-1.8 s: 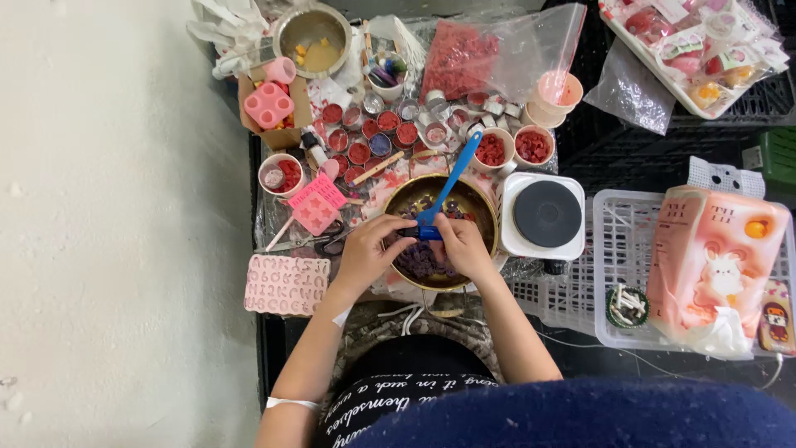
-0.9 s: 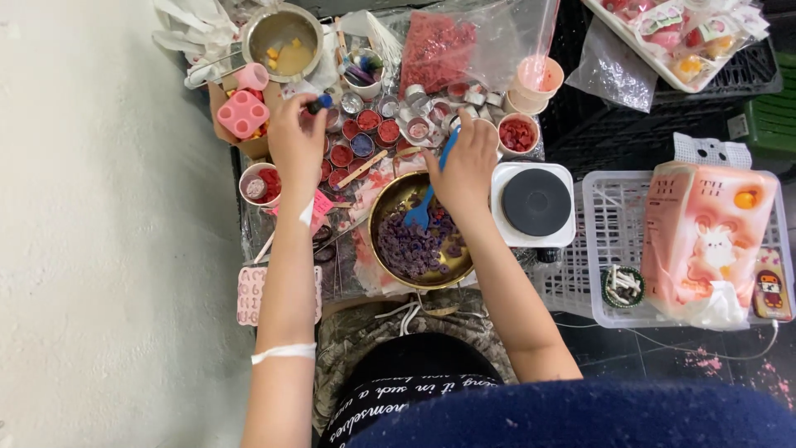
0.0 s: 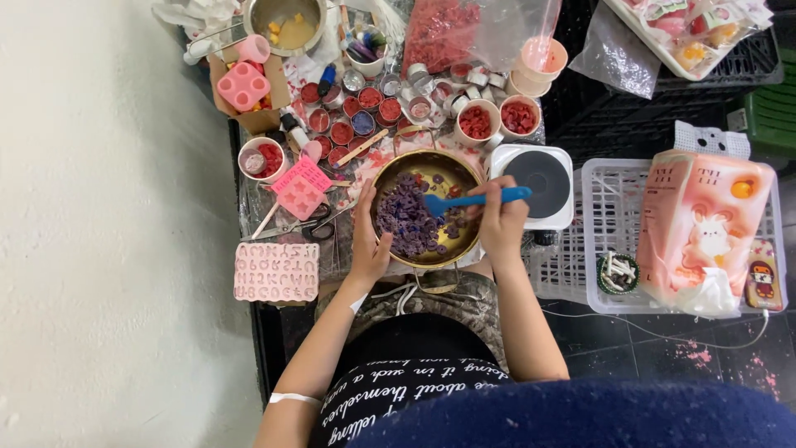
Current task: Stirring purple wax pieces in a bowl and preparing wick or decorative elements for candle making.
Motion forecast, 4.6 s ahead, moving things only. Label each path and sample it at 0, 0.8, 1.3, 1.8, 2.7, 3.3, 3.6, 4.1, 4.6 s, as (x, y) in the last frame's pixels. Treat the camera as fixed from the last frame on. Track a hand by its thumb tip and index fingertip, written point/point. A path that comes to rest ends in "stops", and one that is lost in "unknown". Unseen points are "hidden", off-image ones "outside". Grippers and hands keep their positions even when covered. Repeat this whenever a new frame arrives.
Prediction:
blue silicone spatula: (474, 200) (452, 253) (421, 258) (439, 226) (455, 210) (501, 238) (473, 225) (470, 219) (454, 241)
left hand: (390, 230)/(371, 186) (428, 265)/(387, 191) (426, 261)/(386, 189) (426, 267)/(384, 189) (427, 267)/(385, 191) (426, 265)/(385, 190) (426, 265)/(384, 189) (426, 264)/(384, 188) (423, 272)/(378, 186)
right hand: (494, 183)/(480, 192) (453, 260)/(456, 257) (422, 279)/(423, 268) (445, 235)/(444, 234) (462, 206)/(454, 221) (520, 224)/(504, 244) (489, 213)/(479, 227) (483, 205)/(474, 223) (454, 241)/(446, 248)

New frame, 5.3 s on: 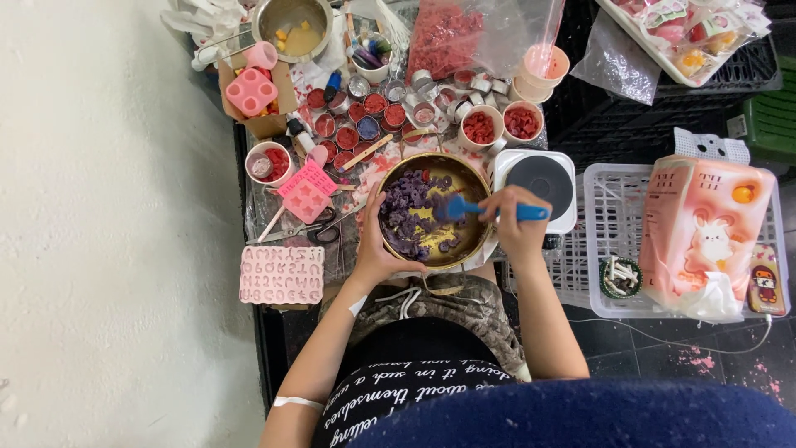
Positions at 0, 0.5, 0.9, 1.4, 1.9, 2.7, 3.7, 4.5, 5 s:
blue silicone spatula: (494, 210) (512, 208) (473, 228) (488, 231) (438, 262) (496, 208) (452, 195) (436, 215) (477, 238)
right hand: (508, 188)/(490, 213) (532, 187)/(509, 207) (484, 212)/(473, 230) (513, 218)/(485, 232) (435, 277)/(430, 269) (509, 200)/(490, 209) (455, 185)/(444, 196) (429, 208)/(436, 217) (479, 222)/(469, 241)

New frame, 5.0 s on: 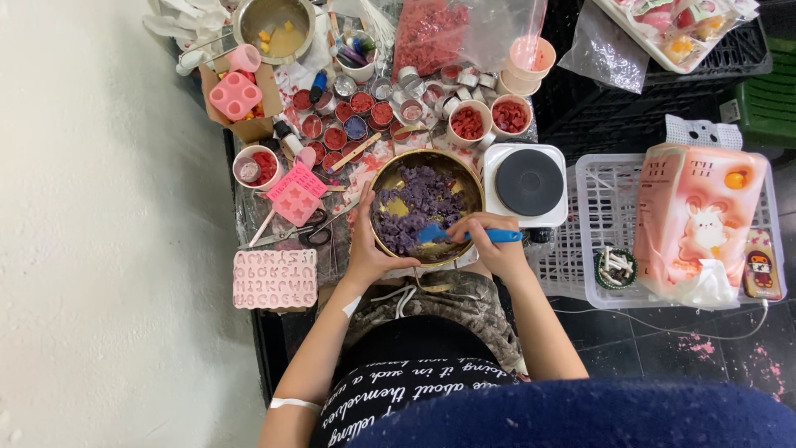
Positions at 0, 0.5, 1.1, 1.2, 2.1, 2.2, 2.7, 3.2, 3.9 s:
blue silicone spatula: (468, 235) (482, 213) (516, 208) (499, 210) (476, 218) (475, 211) (463, 203) (477, 206) (450, 222)
right hand: (469, 219)/(460, 238) (486, 191)/(475, 215) (533, 181)/(510, 210) (507, 187)/(493, 211) (486, 199)/(469, 218) (484, 195)/(468, 211) (458, 194)/(452, 197) (472, 193)/(463, 201) (447, 210)/(444, 225)

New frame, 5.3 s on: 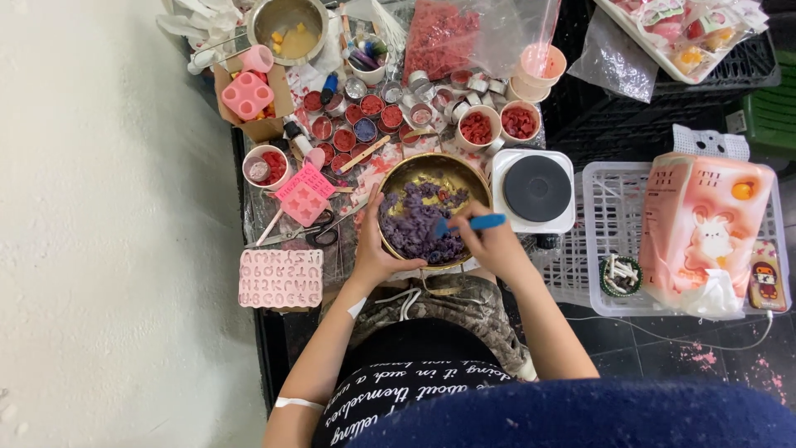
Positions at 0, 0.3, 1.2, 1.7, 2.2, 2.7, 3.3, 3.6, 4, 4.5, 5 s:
blue silicone spatula: (466, 225) (506, 214) (509, 222) (486, 231) (471, 257) (445, 228) (457, 213) (447, 234) (442, 228) (439, 247) (436, 255)
right hand: (458, 221)/(456, 225) (505, 205)/(498, 219) (505, 214)/(507, 217) (481, 227)/(483, 225) (458, 245)/(456, 254) (438, 216)/(436, 233) (447, 197)/(445, 216) (440, 214)/(439, 236) (429, 217)/(428, 222) (430, 254)/(428, 243) (426, 255)/(422, 265)

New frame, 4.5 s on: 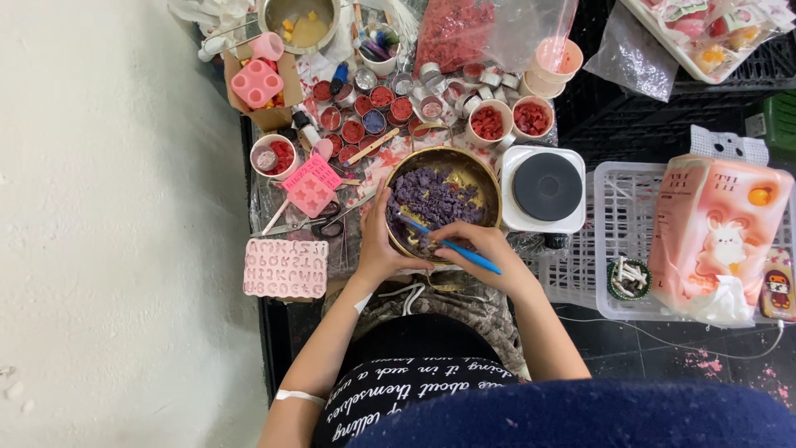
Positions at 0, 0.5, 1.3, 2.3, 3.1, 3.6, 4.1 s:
blue silicone spatula: (448, 244) (445, 252) (444, 236) (473, 232) (496, 233) (521, 224) (520, 219)
right hand: (439, 251)/(437, 240) (435, 252)/(430, 261) (442, 213)/(439, 247) (469, 224)/(467, 236) (494, 222)/(489, 242) (513, 209)/(504, 229) (514, 208)/(504, 222)

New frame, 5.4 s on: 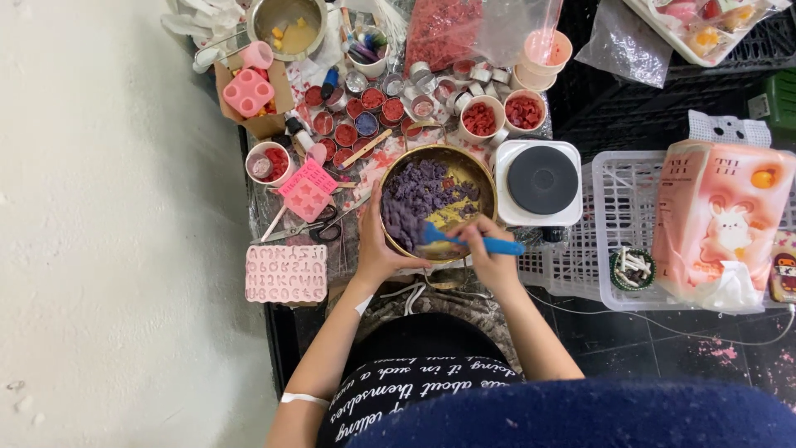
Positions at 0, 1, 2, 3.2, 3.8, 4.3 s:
blue silicone spatula: (471, 241) (473, 219) (483, 187) (434, 202) (460, 156) (494, 169)
right hand: (474, 222)/(462, 241) (459, 209)/(456, 221) (489, 168)/(472, 187) (427, 181)/(424, 208) (467, 126)/(449, 159) (497, 140)/(483, 170)

